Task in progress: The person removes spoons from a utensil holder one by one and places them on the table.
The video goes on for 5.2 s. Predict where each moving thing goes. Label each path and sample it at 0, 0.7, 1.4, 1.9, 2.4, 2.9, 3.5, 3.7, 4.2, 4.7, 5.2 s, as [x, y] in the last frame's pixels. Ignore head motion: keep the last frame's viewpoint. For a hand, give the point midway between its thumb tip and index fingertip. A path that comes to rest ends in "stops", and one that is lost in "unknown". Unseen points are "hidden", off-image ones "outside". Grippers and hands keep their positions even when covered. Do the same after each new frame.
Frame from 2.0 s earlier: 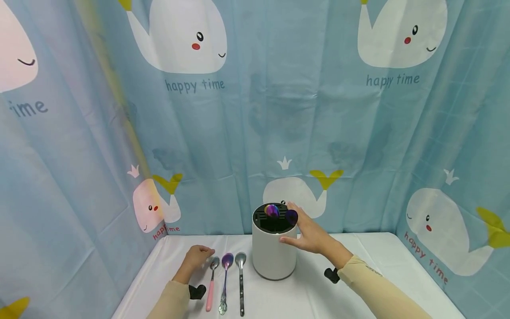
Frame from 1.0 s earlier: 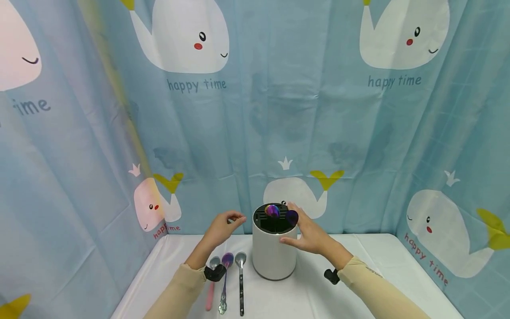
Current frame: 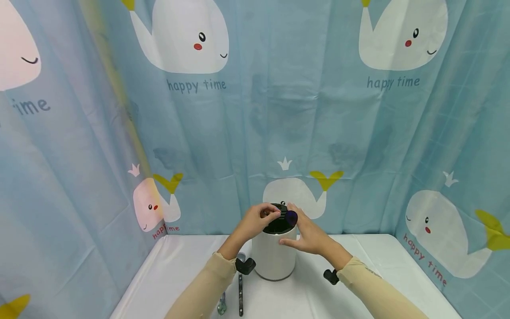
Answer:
dark purple long spoon: [292, 217] [292, 217] [291, 217] [290, 216] [284, 210] [278, 205] [269, 200] [264, 198] [254, 194] [244, 194] [233, 191]
left hand: [275, 216] [280, 219] [282, 221] [281, 222] [277, 218] [271, 214] [261, 207] [257, 206] [246, 202] [235, 198] [221, 195]

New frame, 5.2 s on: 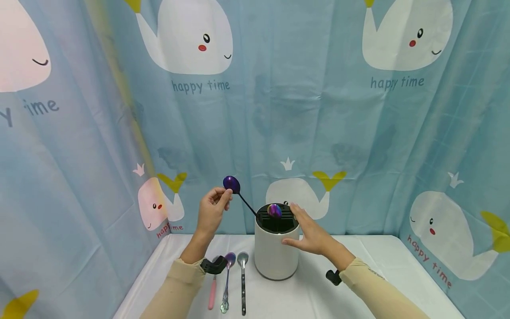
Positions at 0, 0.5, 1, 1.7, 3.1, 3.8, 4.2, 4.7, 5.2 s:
dark purple long spoon: [237, 191] [228, 198] [222, 221] [210, 247] [203, 271] [202, 272] [204, 265] stops
left hand: [225, 194] [215, 198] [212, 217] [201, 241] [195, 263] [193, 266] [199, 254] [218, 236] [237, 221]

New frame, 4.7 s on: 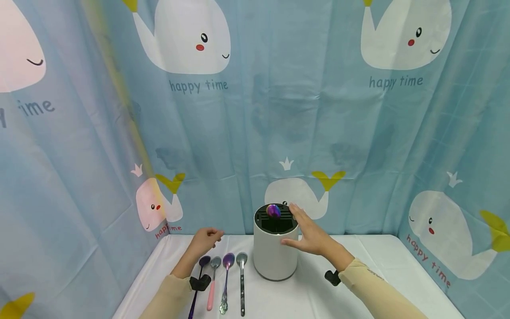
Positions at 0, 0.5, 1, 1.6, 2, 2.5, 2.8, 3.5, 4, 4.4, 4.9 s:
iridescent rainbow long spoon: [273, 211] [273, 211] [273, 211] [273, 211] [274, 210] [273, 211] [273, 211] [272, 208] [271, 207] [268, 205] [257, 197]
left hand: [217, 237] [236, 222] [254, 215] [266, 214] [267, 216] [266, 215] [267, 215] [266, 211] [266, 212] [261, 208] [250, 201]

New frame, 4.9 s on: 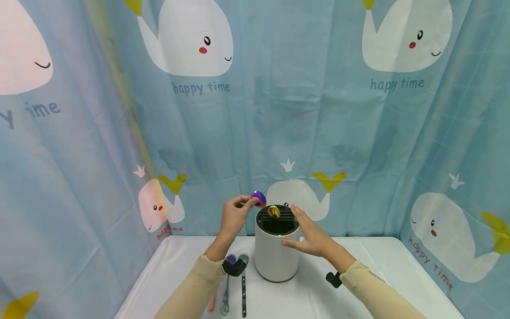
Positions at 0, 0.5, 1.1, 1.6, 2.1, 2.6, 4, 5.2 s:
iridescent rainbow long spoon: [259, 198] [249, 197] [238, 196] [227, 195] [212, 208] [198, 224] [189, 254] [191, 271]
left hand: [252, 202] [237, 197] [222, 194] [209, 191] [196, 201] [186, 214] [183, 243] [185, 261]

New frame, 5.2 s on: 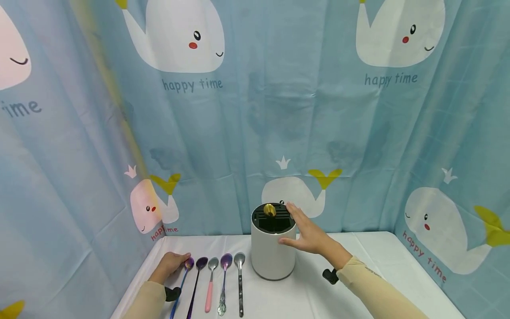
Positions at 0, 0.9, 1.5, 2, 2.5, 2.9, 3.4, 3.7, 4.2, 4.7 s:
left hand: [180, 263] [190, 249] [223, 230] [242, 216] [257, 209] [260, 214] [261, 217] [261, 218] [261, 219] [255, 216]

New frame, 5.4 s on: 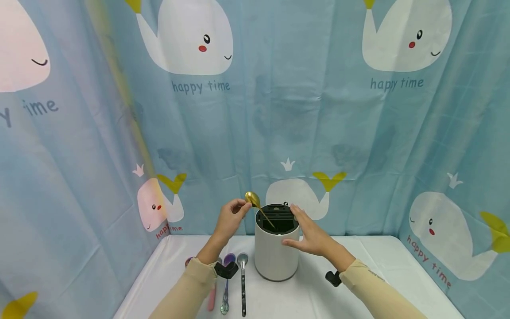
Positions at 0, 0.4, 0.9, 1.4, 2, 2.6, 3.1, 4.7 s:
gold long spoon: [257, 204] [249, 202] [236, 200] [227, 196] [214, 212] [191, 234] [176, 253] [176, 270]
left hand: [245, 208] [235, 206] [222, 203] [210, 199] [199, 209] [179, 229] [166, 245] [166, 265]

